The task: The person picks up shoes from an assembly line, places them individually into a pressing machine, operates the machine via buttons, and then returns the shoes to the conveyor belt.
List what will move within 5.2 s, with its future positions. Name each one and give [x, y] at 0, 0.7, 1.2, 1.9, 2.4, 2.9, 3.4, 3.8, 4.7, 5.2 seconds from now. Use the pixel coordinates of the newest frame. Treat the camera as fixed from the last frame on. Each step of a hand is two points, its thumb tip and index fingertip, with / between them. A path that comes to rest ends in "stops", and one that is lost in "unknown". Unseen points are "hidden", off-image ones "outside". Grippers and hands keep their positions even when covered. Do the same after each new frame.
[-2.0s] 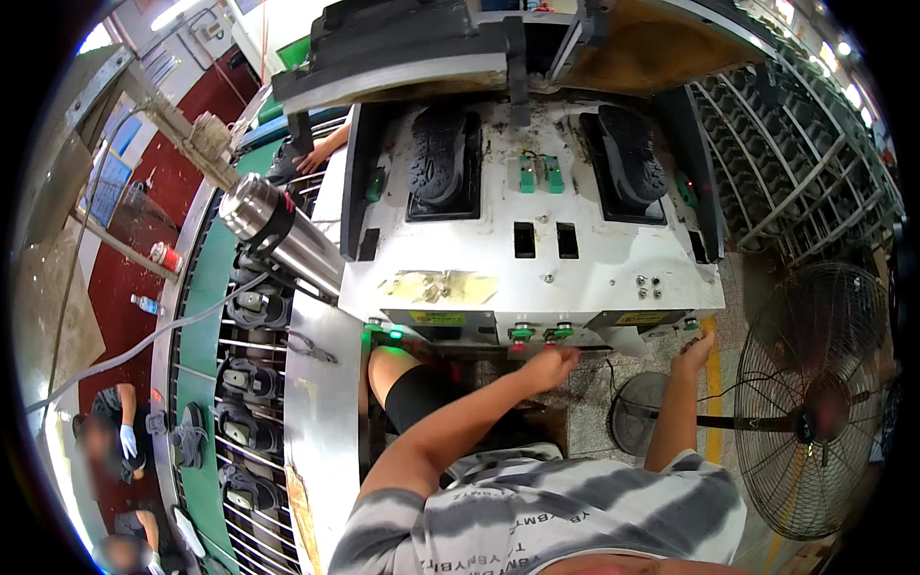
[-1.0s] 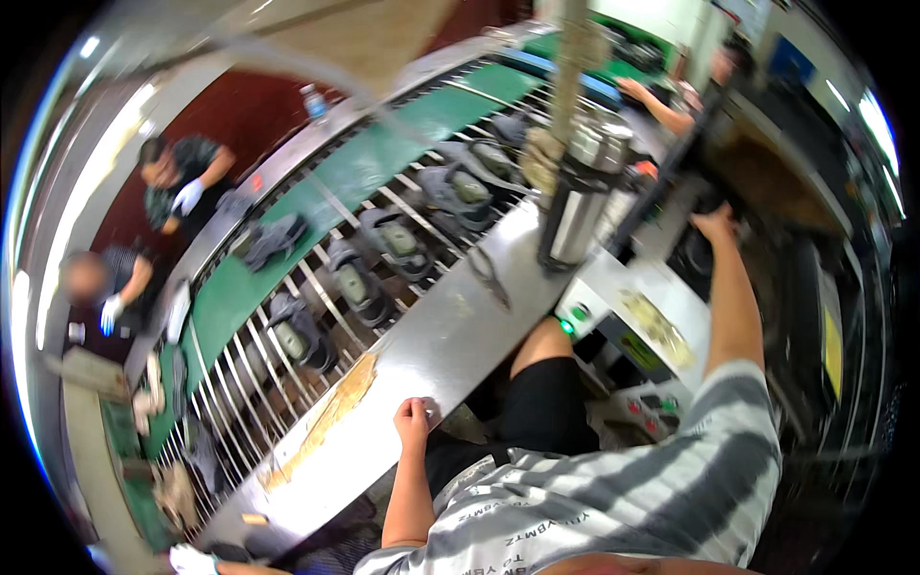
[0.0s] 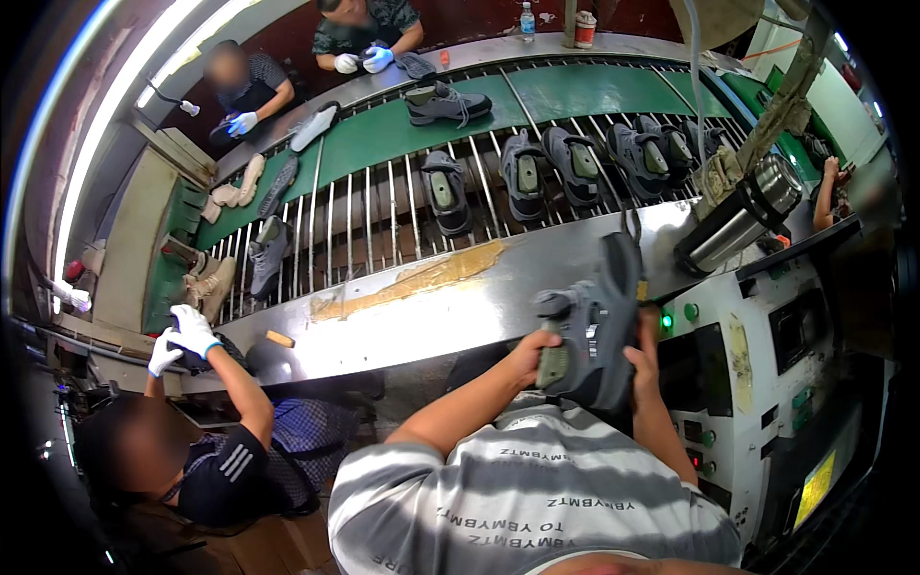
grey sneaker on green last: [592, 323] [381, 210] [424, 203] stops
grey sneaker on green last: [447, 105] [447, 105] [447, 105] [451, 109] [519, 136] [697, 347] [816, 355] [813, 340] [808, 326] [812, 326]
left hand: [555, 338]/[581, 332] [370, 220]/[373, 220] [385, 170]/[362, 168] [447, 95]/[442, 103] [507, 104]/[496, 120] [675, 227]/[670, 245] [584, 256]/[580, 260] [539, 292]/[534, 294] [564, 290]/[563, 286] [679, 314]/[679, 317]
right hand: [629, 351]/[631, 309] [578, 343]/[580, 332] [589, 274]/[595, 280] [588, 279]/[596, 286] [556, 253]/[595, 212] [655, 359]/[677, 290] [826, 366]/[824, 375] [824, 324]/[821, 339] [815, 330]/[821, 352] [811, 460]/[825, 470]

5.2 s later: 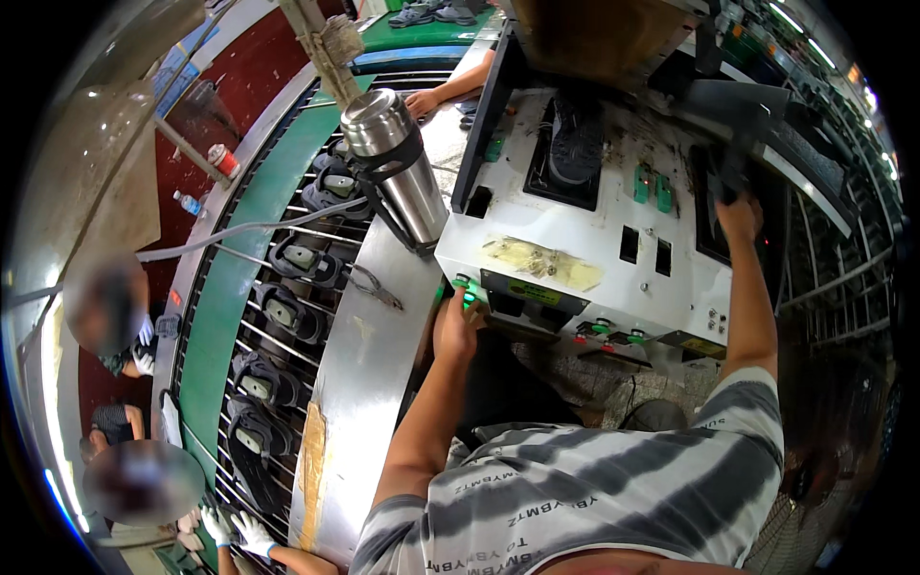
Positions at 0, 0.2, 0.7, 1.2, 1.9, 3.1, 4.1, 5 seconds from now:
grey sneaker on green last: [730, 184] [730, 181] [765, 168] [683, 253] [292, 560] [244, 486] [262, 437] [262, 437]
grey sneaker on green last: [256, 482] [256, 482] [256, 482] [256, 482] [256, 482] [310, 423] [745, 197] [725, 206]
left hand: [456, 294]/[466, 289] [442, 328]/[455, 321] [402, 393]/[410, 383] [455, 427]/[454, 408] [338, 574]/[326, 567] [261, 490]/[257, 499] [357, 384]/[356, 385] [555, 348]/[553, 345]
right hand: [717, 199]/[740, 185] [724, 188]/[746, 179] [732, 207]/[765, 215] [685, 294]/[687, 267] [286, 501]/[287, 488] [345, 402]/[321, 409] [746, 185]/[769, 169] [737, 242]/[742, 238]

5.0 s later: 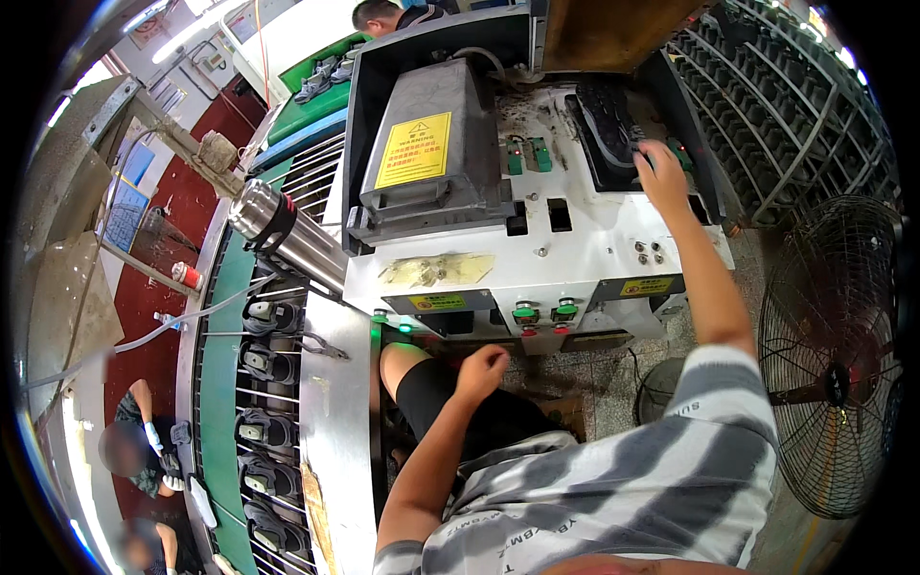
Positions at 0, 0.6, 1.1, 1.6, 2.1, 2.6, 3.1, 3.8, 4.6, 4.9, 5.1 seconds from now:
grey sneaker on green last: hidden hidden hidden hidden [410, 164] [460, 142] [449, 131] [292, 530] [271, 553] stops
left hand: [505, 357]/[504, 355] [559, 338]/[571, 334] [568, 342]/[567, 340] [504, 364]/[517, 354] outside [240, 503]/[222, 485] [373, 494]/[372, 489] [332, 559]/[317, 517] [299, 551]/[284, 557] [301, 550]/[293, 562] [320, 555]/[313, 566]
right hand: [645, 160]/[650, 153] [663, 309]/[659, 318] [692, 309]/[685, 313] [588, 351]/[587, 359] [438, 257]/[442, 248] [440, 134]/[476, 103] [435, 104]/[461, 80] [356, 493]/[325, 467] unknown

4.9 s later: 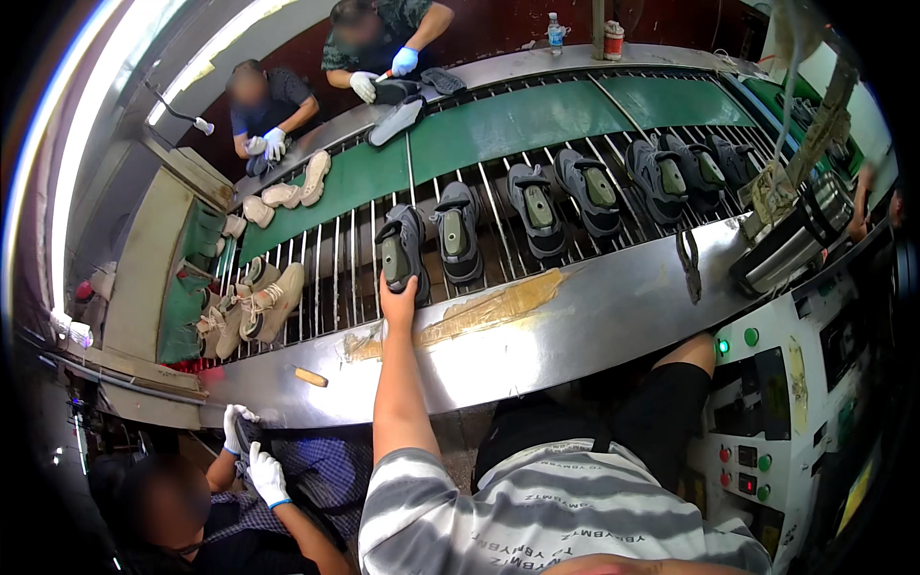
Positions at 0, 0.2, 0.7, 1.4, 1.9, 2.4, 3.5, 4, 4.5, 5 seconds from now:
left hand: [417, 279]/[389, 268] [421, 303]/[398, 296] [434, 323]/[418, 315] [430, 324]/[416, 318] [429, 325]/[414, 318] [427, 325]/[414, 319] [445, 306]/[425, 293] [421, 295]/[407, 286] [336, 227]/[333, 231] [339, 226]/[336, 223]

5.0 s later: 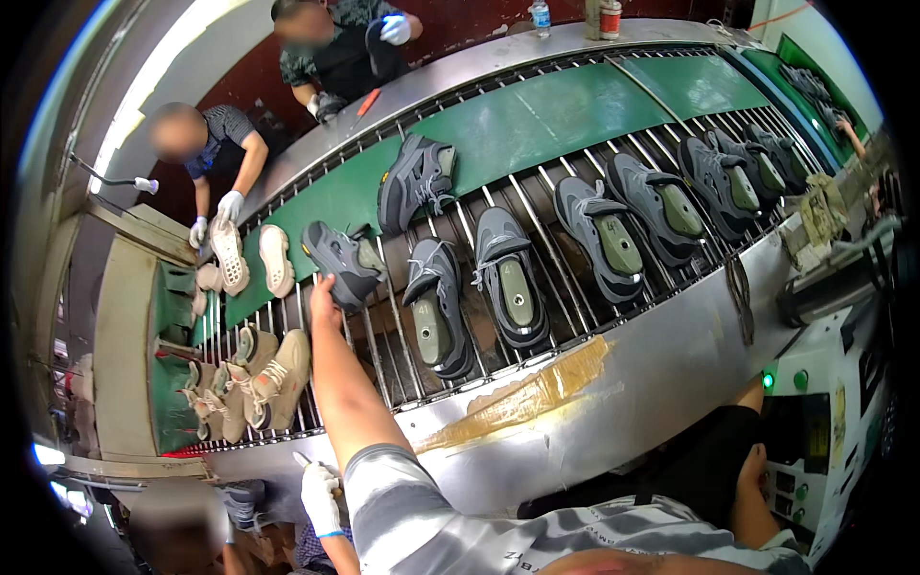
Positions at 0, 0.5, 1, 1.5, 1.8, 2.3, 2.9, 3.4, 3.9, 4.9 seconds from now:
grey sneaker on green last: [342, 263] [365, 318] [363, 346] [658, 510] hidden hidden [883, 363] [886, 361] [886, 361] hidden
left hand: [331, 277]/[326, 270] [355, 313]/[348, 306] [342, 351]/[352, 337] [537, 492]/[588, 442] [744, 441]/[743, 435] [674, 386]/[673, 392] [682, 397]/[681, 402] [753, 397]/[746, 376] [750, 392]/[747, 388] [762, 496]/[781, 460]
right hand: [754, 444]/[750, 450] [735, 469]/[732, 469] [736, 465]/[733, 466] [722, 465]/[729, 430] [841, 467]/[840, 429] unknown

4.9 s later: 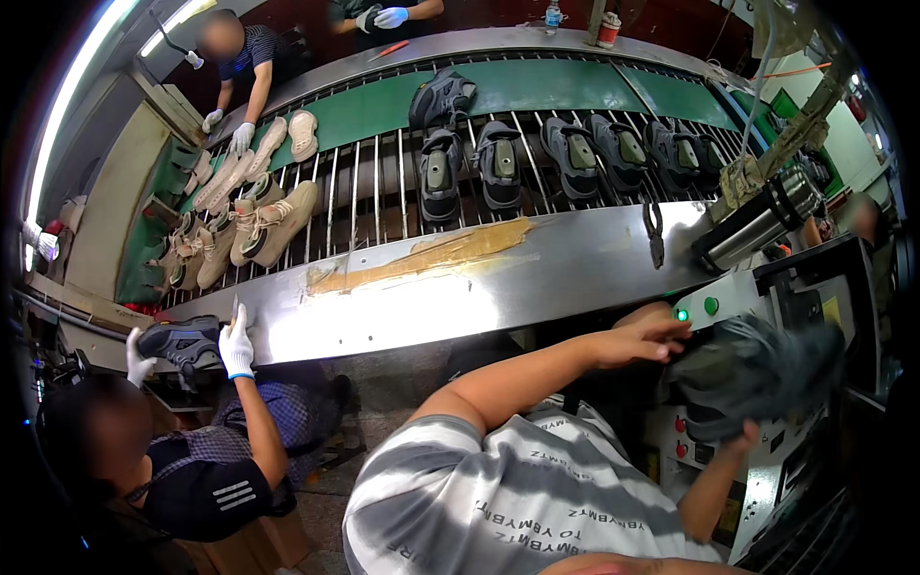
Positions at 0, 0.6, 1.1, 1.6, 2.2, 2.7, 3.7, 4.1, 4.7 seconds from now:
grey sneaker on green last: [750, 374] [371, 220] [387, 185] [394, 186] [402, 187] stops
grey sneaker on green last: [443, 101] [443, 101] [443, 101] [443, 101] [452, 90] [586, 287] [731, 491] [818, 477] [805, 463]
left hand: [660, 357]/[678, 337] [350, 237]/[351, 230] [383, 180]/[380, 178] [435, 117]/[400, 103] [435, 91]/[430, 101] [500, 303]/[528, 293] [666, 396]/[663, 397] [655, 397]/[653, 399] [657, 399]/[655, 402]
right hand: [742, 426]/[748, 390] [575, 341]/[570, 340] [596, 321]/[596, 316] [577, 272]/[582, 277] [575, 272]/[580, 276] [609, 259]/[650, 256] [715, 534]/[736, 505] [818, 479]/[829, 489] [810, 455]/[819, 467]

